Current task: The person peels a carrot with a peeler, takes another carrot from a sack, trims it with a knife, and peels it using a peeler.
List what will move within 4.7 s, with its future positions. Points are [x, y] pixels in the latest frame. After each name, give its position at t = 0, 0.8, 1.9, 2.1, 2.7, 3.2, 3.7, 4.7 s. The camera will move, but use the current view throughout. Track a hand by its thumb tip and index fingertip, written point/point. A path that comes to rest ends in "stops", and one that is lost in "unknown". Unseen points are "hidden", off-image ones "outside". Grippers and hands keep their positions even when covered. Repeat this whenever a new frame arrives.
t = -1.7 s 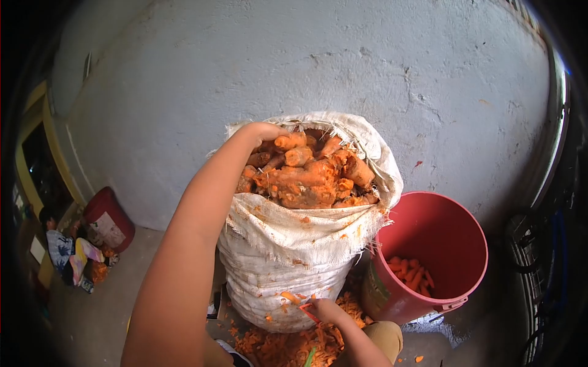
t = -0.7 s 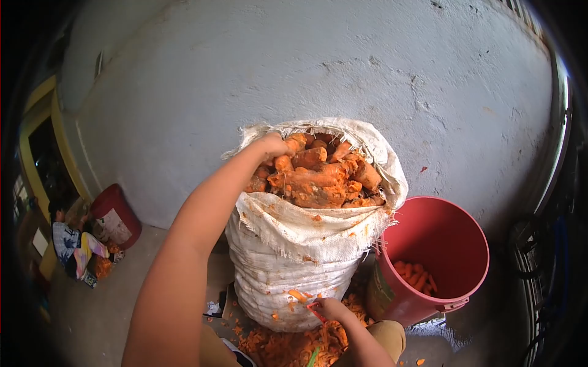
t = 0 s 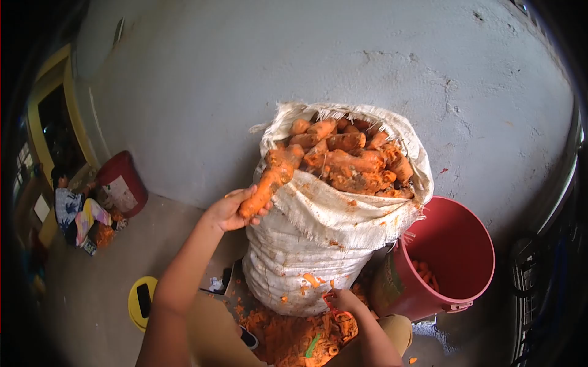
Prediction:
large carrot: [271, 181] [271, 261] [273, 275] [272, 276] [271, 281] [276, 282] [281, 285] [282, 285]
red peeler: [329, 301] [310, 325] [296, 349] stops
green knife-like peeler: [312, 346] [312, 346] [320, 340] [327, 334] [290, 306] [288, 302] [294, 303] [296, 301]
left hand: [252, 185]/[268, 192] [263, 274]/[268, 259] [265, 282]/[270, 278] [266, 282]/[270, 280] [267, 291]/[269, 284] [271, 293]/[272, 282] [276, 295]/[273, 283] [278, 295]/[274, 280]
right hand: [327, 300]/[327, 296] [310, 313]/[309, 313] [309, 342]/[313, 346] [318, 337]/[320, 341] [284, 312]/[287, 319] [281, 306]/[288, 315] [287, 306]/[295, 313] [291, 304]/[291, 311]

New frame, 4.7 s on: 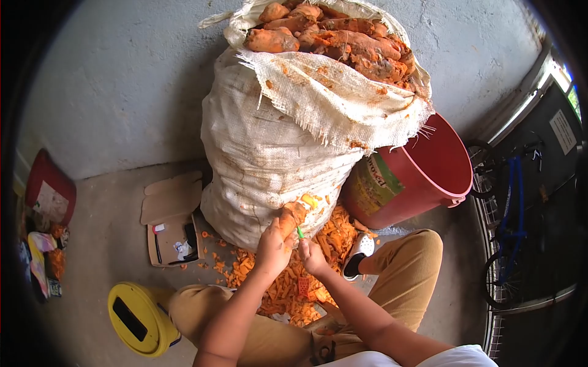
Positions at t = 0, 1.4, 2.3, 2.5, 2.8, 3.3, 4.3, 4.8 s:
large carrot: [290, 220] [289, 217] [286, 216] [287, 215] [285, 216] [285, 214] [274, 208] [274, 208]
green knife-like peeler: [300, 234] [299, 232] [301, 229] [305, 225] [309, 225] [311, 224] [331, 222] [329, 224]
left hand: [290, 235]/[276, 217] [290, 231]/[275, 216] [287, 229]/[282, 221] [287, 227]/[284, 222] [287, 229]/[285, 222] [284, 223]/[283, 222] [254, 209]/[274, 216] [251, 211]/[269, 220]
right hand: [300, 240]/[300, 248] [298, 238]/[301, 247] [300, 235]/[306, 243] [306, 233]/[314, 249] [308, 233]/[323, 238] [309, 231]/[322, 238] [332, 232]/[339, 238] [326, 234]/[334, 239]

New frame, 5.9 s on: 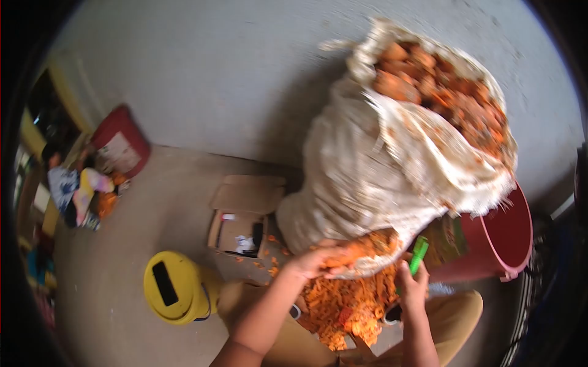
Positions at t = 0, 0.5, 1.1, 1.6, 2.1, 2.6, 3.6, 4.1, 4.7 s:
large carrot: [362, 249] [352, 249] [345, 250] [349, 250] [342, 237] [351, 243] [346, 236] [348, 241] [354, 245]
green knife-like peeler: [418, 256] [409, 246] [400, 246] [400, 246] [386, 263] [388, 263] [394, 267] stops
left hand: [347, 250]/[355, 253] [341, 253]/[353, 251] [329, 255]/[342, 253] [333, 255]/[344, 257] [323, 242]/[338, 243] [333, 248]/[344, 251] [328, 240]/[340, 243] [332, 244]/[342, 248] [338, 248]/[350, 251]
right hand: [402, 262]/[402, 260] [390, 249]/[394, 248] [378, 253]/[384, 247] [378, 252]/[385, 246] [384, 267]/[376, 258] [391, 265]/[382, 261] [390, 276]/[386, 262] [394, 276]/[387, 270] [390, 275]/[384, 276]

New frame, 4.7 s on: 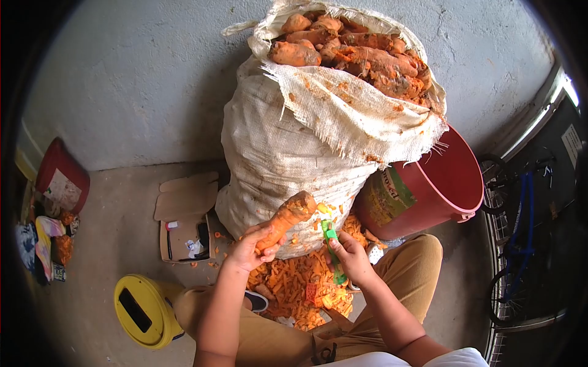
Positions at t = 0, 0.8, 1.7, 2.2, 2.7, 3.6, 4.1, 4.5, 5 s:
large carrot: [285, 219] [290, 221] [295, 229] [298, 233] [302, 237] [293, 223] [295, 223] [296, 224] [304, 227]
left hand: [269, 226]/[283, 226] [274, 226]/[290, 227] [277, 232]/[290, 237] [283, 235]/[292, 239] [290, 239]/[298, 240] [281, 231]/[289, 230] [284, 231]/[290, 230] [284, 231]/[291, 231] [290, 233]/[304, 234]
right hand: [330, 241]/[325, 244] [328, 235]/[328, 219] [344, 240]/[336, 222] [345, 241]/[335, 221] [339, 244]/[329, 226] [334, 241]/[334, 225] [334, 240]/[335, 223] [335, 241]/[337, 223] [336, 238]/[339, 219]

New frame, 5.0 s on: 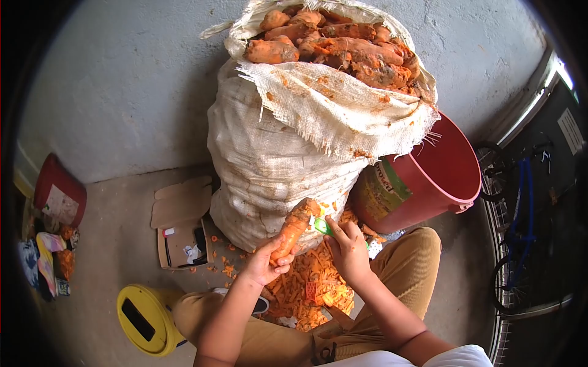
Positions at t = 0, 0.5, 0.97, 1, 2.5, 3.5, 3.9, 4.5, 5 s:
green knife-like peeler: [322, 226] [326, 215] [331, 222] [328, 223] [325, 229] [349, 209] [327, 225] [335, 217] [347, 224]
right hand: [328, 238]/[329, 218] [327, 226]/[330, 211] [334, 232]/[335, 214] [331, 234]/[332, 214] [329, 241]/[330, 223] [354, 218]/[356, 207] [332, 236]/[331, 219] [339, 225]/[340, 214] [336, 222]/[333, 225]

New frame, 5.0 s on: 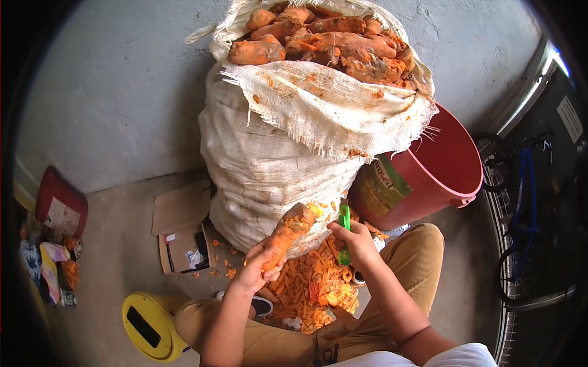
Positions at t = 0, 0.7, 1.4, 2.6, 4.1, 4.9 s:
large carrot: [287, 234] [293, 239] [293, 237] [260, 222] [168, 231] [120, 234]
green knife-like peeler: [345, 226] [338, 224] [336, 223] [340, 241] [266, 274] [230, 261]
left hand: [272, 247]/[284, 241] [286, 253]/[289, 242] [288, 251]/[289, 239] [256, 237]/[259, 230] [164, 243]/[172, 240] [120, 244]/[126, 239]
right hand: [333, 225]/[330, 228] [324, 228]/[330, 233] [322, 227]/[331, 233] [327, 245]/[325, 248] [259, 282]/[275, 284] [227, 267]/[236, 263]

